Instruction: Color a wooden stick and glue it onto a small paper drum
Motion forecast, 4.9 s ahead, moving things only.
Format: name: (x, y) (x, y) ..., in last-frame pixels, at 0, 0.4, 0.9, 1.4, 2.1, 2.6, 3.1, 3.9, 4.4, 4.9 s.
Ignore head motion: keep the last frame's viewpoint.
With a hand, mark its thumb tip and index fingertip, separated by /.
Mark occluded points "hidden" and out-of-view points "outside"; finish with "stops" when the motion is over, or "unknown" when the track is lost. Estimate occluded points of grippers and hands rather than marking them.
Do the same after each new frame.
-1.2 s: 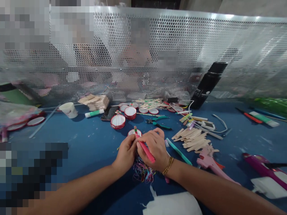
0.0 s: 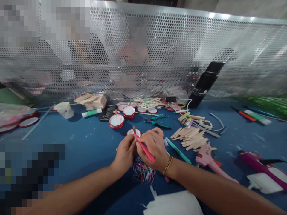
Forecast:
wooden stick with colored stripes: (135, 133) (135, 133) (134, 132) (134, 133) (135, 133) (135, 133) (135, 133) (132, 131) (127, 129) (126, 129)
coral red marker: (146, 150) (145, 150) (146, 149) (146, 149) (145, 150) (145, 150) (145, 150) (146, 146) (151, 126) (151, 133)
left hand: (140, 139)/(138, 145) (140, 139)/(138, 145) (140, 138)/(138, 145) (140, 138)/(138, 145) (140, 140)/(138, 145) (139, 139)/(139, 145) (140, 140)/(139, 144) (138, 135)/(137, 141) (133, 130)/(134, 136) (132, 128)/(131, 131)
right hand: (138, 143)/(139, 143) (138, 143)/(138, 143) (138, 142)/(139, 143) (139, 141)/(139, 142) (137, 143)/(138, 143) (137, 142)/(138, 143) (137, 143)/(138, 143) (139, 138)/(137, 138) (146, 126)/(143, 118) (138, 142)/(143, 125)

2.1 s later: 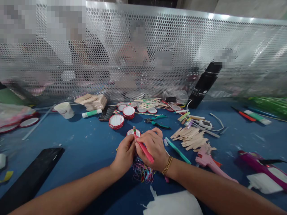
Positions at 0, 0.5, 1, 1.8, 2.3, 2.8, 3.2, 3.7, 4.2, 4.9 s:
wooden stick with colored stripes: (135, 133) (135, 134) (135, 133) (132, 132) (127, 129) (126, 129) (124, 130) (123, 130) (129, 134) (136, 139)
coral red marker: (145, 150) (145, 150) (145, 150) (146, 146) (152, 128) (153, 139) (145, 148) (146, 147) (175, 162) (164, 138)
mauve pink marker: (167, 179) (167, 179) (167, 179) (167, 179) (167, 179) (167, 179) (167, 179) (167, 179) (167, 179) (153, 139)
left hand: (140, 140)/(138, 145) (139, 139)/(139, 145) (140, 140)/(139, 144) (138, 135)/(137, 141) (133, 130)/(134, 136) (132, 128)/(131, 131) (129, 130)/(128, 131) (127, 130)/(128, 131) (133, 135)/(134, 137) (143, 139)/(142, 142)
right hand: (137, 143)/(138, 143) (137, 142)/(138, 144) (137, 143)/(138, 143) (139, 139)/(137, 138) (145, 126)/(143, 118) (138, 143)/(143, 125) (132, 157)/(136, 135) (135, 153)/(138, 133) (164, 182)/(165, 149) (155, 151)/(157, 128)

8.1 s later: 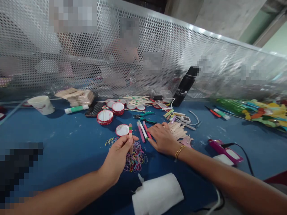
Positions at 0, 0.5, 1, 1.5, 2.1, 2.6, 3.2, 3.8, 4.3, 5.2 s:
wooden stick with colored stripes: (130, 135) (129, 134) (129, 133) (128, 133) (127, 132) (126, 132) (122, 129) (121, 126) (119, 126) (123, 126)
teal marker: (172, 147) (172, 147) (153, 131) (153, 127) (150, 120) (153, 114) hidden (142, 106) (142, 98) (126, 99)
left hand: (134, 137)/(137, 140) (134, 135)/(136, 139) (134, 135)/(136, 139) (134, 134)/(136, 139) (133, 133)/(135, 138) (131, 130)/(132, 134) (131, 130)/(131, 135) (127, 128)/(129, 131) (125, 126)/(126, 131) (127, 130)/(128, 136)
right hand: (148, 138)/(148, 133) (159, 135)/(163, 136) (152, 131)/(155, 132) (154, 127)/(157, 128) (150, 121)/(152, 122) (149, 112)/(149, 110) (141, 130)/(137, 128) (138, 123)/(133, 121) (134, 106)/(132, 105) (134, 126)/(134, 124)

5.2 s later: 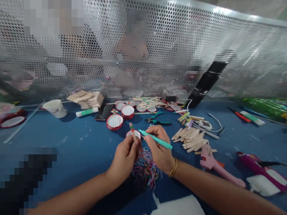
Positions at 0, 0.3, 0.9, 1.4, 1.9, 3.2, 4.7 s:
teal marker: (156, 139) (156, 153) (155, 153) (154, 153) (155, 151) (153, 154) (153, 154)
left hand: (140, 140)/(140, 147) (144, 145)/(142, 154) (144, 145)/(142, 154) (144, 145)/(140, 156) (144, 145)/(142, 154) (143, 145)/(140, 155) (144, 145)/(139, 154)
right hand: (147, 136)/(147, 134) (146, 146)/(147, 146) (146, 145)/(147, 147) (145, 145)/(146, 147) (146, 144)/(147, 145) (144, 146)/(145, 147) (145, 146)/(146, 147)

